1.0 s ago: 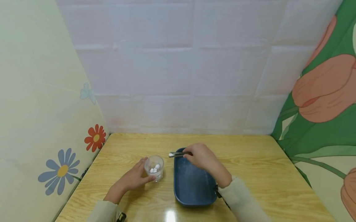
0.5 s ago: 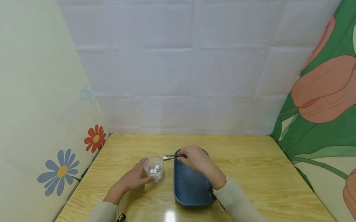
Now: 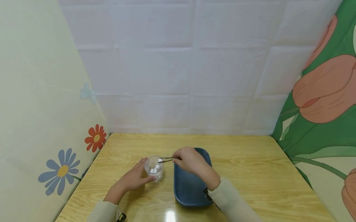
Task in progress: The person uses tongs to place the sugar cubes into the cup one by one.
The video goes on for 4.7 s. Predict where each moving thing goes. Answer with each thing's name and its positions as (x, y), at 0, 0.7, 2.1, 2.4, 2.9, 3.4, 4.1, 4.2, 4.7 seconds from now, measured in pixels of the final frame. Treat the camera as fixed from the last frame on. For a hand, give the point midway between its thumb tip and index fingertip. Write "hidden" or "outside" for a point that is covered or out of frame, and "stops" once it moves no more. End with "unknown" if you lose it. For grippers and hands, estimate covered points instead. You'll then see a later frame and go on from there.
metal tongs: (170, 159) (163, 165) (162, 166) (165, 162) (175, 154) (190, 150) (215, 151) (219, 153) (227, 159)
white sugar cube: (160, 160) (155, 166) (152, 170) stops
right hand: (172, 162) (166, 167) (164, 170) (166, 166) (177, 157) (193, 154) (220, 155) (224, 156) (232, 164)

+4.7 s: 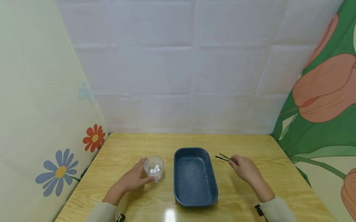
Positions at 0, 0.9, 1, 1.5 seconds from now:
metal tongs: (228, 159) (227, 167) (227, 167) hidden
right hand: (232, 164) (234, 176) (235, 177) unknown

